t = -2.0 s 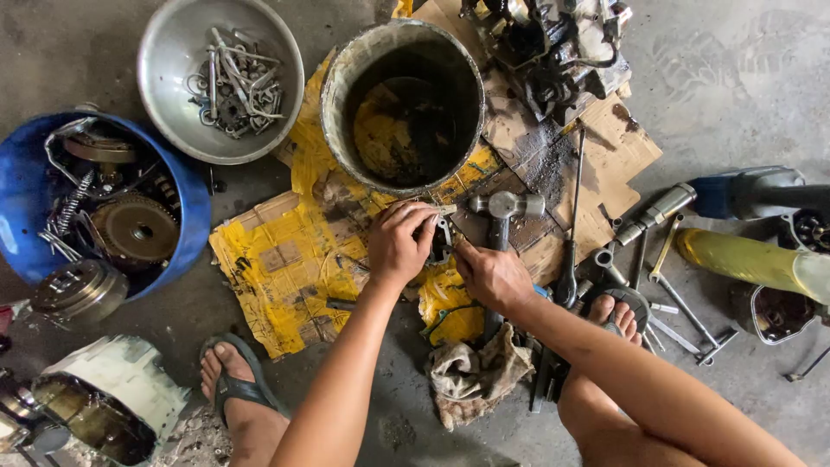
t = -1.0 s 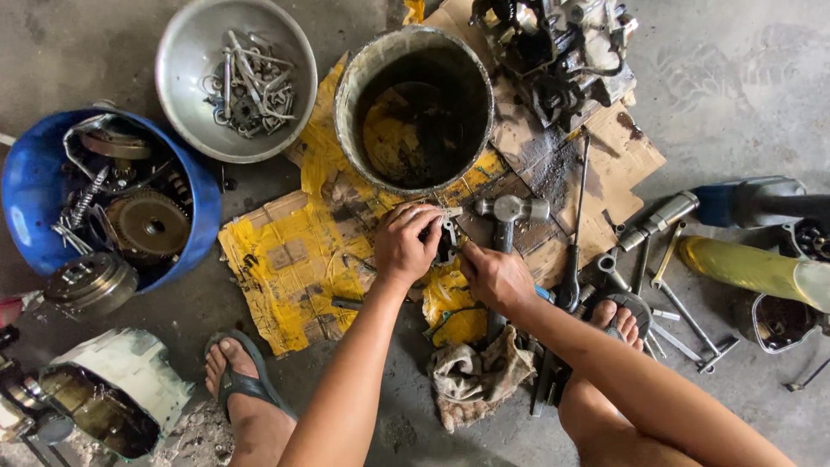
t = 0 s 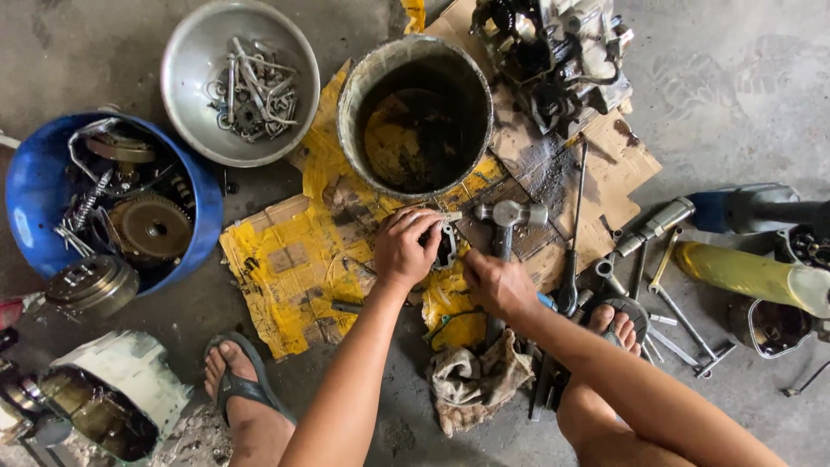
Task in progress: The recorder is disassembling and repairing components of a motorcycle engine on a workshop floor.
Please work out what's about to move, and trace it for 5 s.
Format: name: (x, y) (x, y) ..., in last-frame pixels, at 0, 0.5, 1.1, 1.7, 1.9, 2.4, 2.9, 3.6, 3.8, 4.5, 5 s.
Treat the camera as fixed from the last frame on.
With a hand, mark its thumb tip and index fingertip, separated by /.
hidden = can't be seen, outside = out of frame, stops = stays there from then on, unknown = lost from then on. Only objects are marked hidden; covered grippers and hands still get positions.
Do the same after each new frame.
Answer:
small metal engine cylinder block: (440, 244) (440, 243) (441, 245) (428, 239) (422, 245) (427, 241) stops
blue-handled utility knife: (490, 270) (488, 300) (534, 321) (494, 304) (464, 293) (460, 311) (454, 309) (456, 309) (454, 307) (449, 303) (458, 307)
left hand: (440, 223)/(442, 218) (438, 221)/(440, 217) (436, 272)/(439, 209) (442, 261)/(413, 206) (448, 266)/(397, 209) (474, 263)/(400, 211) (466, 258)/(406, 213) (461, 252)/(405, 211) (458, 253)/(406, 212) (451, 252)/(405, 212) (471, 255)/(406, 210)
right hand: (465, 276)/(466, 262) (461, 302)/(463, 286) (504, 279)/(503, 294) (464, 283)/(478, 283) (452, 283)/(455, 281) (450, 286)/(447, 281) (450, 282)/(443, 278) (448, 279)/(442, 278) (443, 286)/(435, 282) (438, 281)/(433, 279) (452, 278)/(448, 277)

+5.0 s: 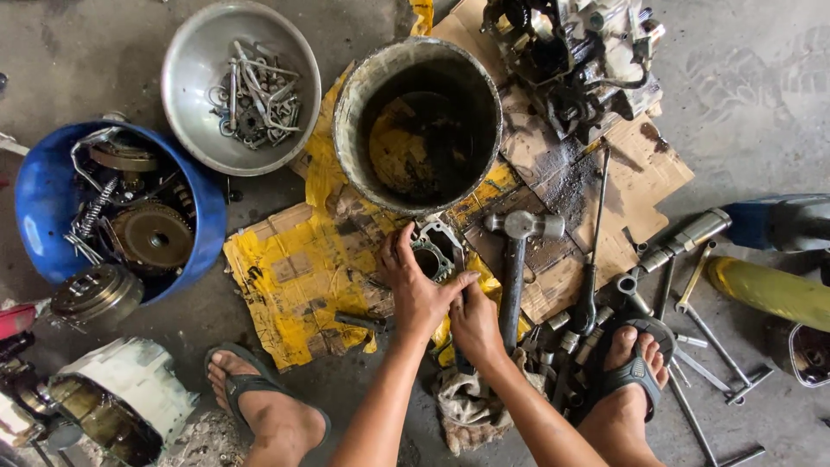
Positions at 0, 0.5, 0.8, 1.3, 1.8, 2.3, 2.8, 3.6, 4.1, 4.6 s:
blue-handled utility knife: (464, 324) (470, 321) (471, 322) (475, 320) (467, 326) (450, 319) (443, 319) (450, 321) (464, 312) (466, 309)
left hand: (478, 273)/(413, 223) (474, 269)/(413, 221) (480, 271)/(415, 220) (484, 271)/(407, 218) (481, 274)/(413, 223) (473, 273)/(413, 217) (469, 272)/(419, 219) (463, 269)/(419, 224) (461, 259)/(417, 219) (463, 261)/(419, 221)
right hand: (459, 294)/(455, 292) (462, 291)/(456, 286) (463, 291)/(459, 289) (463, 291)/(460, 297) (462, 293)/(462, 282) (446, 297)/(440, 296) (443, 295)/(439, 291) (451, 290)/(444, 295) (448, 288)/(449, 291) (449, 288)/(452, 291)

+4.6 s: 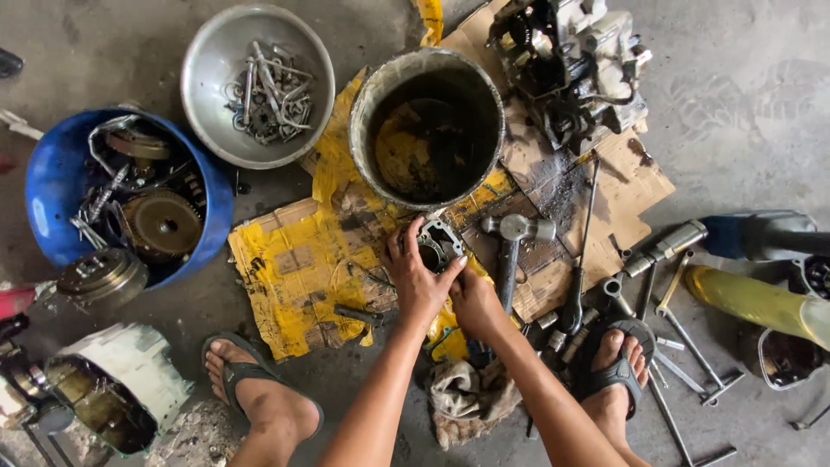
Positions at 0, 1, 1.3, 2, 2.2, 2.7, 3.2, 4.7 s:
blue-handled utility knife: (467, 306) (443, 320) (442, 321) (452, 314) (458, 309) (457, 318) (454, 314) (475, 327)
left hand: (466, 258)/(424, 218) (473, 275)/(419, 222) (468, 271)/(421, 224) (462, 261)/(423, 224) (460, 258)/(423, 222) (474, 269)/(420, 220) (465, 267)/(418, 224) (443, 283)/(416, 217)
right hand: (450, 285)/(453, 289) (454, 292)/(440, 294) (447, 288)/(434, 290) (447, 281)/(440, 288) (448, 279)/(444, 294) (455, 287)/(445, 300) (452, 285)/(443, 297) (459, 326)/(459, 332)

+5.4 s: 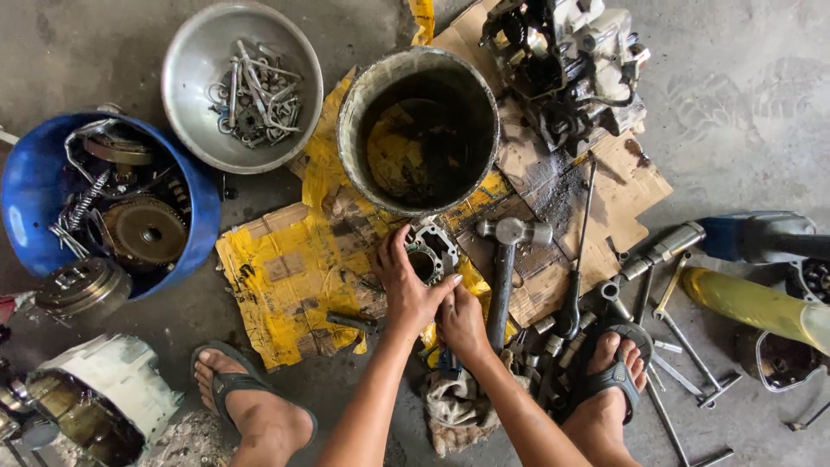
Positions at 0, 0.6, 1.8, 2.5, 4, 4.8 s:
left hand: (459, 276)/(409, 227) (449, 279)/(411, 228) (447, 273)/(411, 225) (431, 297)/(411, 225) (459, 270)/(419, 226) (463, 277)/(414, 229)

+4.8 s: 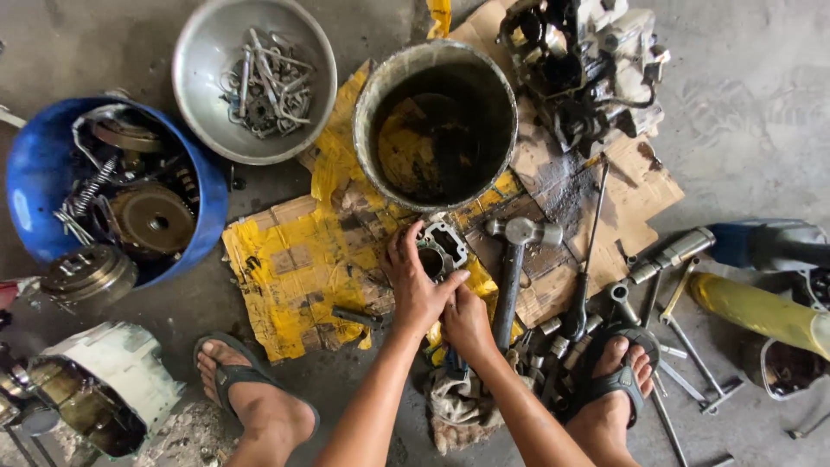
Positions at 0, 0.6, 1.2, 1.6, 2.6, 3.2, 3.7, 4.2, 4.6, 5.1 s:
left hand: (471, 274)/(423, 224) (470, 276)/(426, 224) (458, 267)/(417, 220) (471, 264)/(434, 211) (460, 231)/(436, 222) (458, 230)/(435, 224) (461, 230)/(437, 222) (458, 229)/(435, 222) (456, 232)/(434, 223) (456, 231)/(442, 221)
right hand: (454, 291)/(446, 307) (466, 304)/(453, 322) (467, 292)/(458, 293) (456, 293)/(449, 297) (452, 287)/(449, 292) (462, 285)/(459, 288) (448, 290)/(446, 297) (453, 292)/(451, 302) (455, 287)/(450, 291) (462, 296)/(455, 292)

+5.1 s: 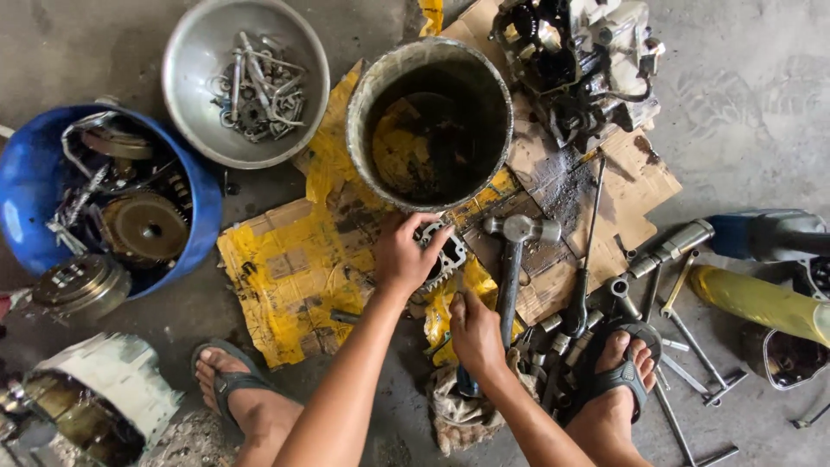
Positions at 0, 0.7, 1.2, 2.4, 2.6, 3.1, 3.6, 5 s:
blue-handled utility knife: (466, 337) (477, 305) (486, 303) stops
left hand: (453, 233)/(438, 223) (459, 287)/(464, 226) (467, 282)/(464, 236) stops
right hand: (461, 299)/(454, 294) (466, 305)/(465, 285) stops

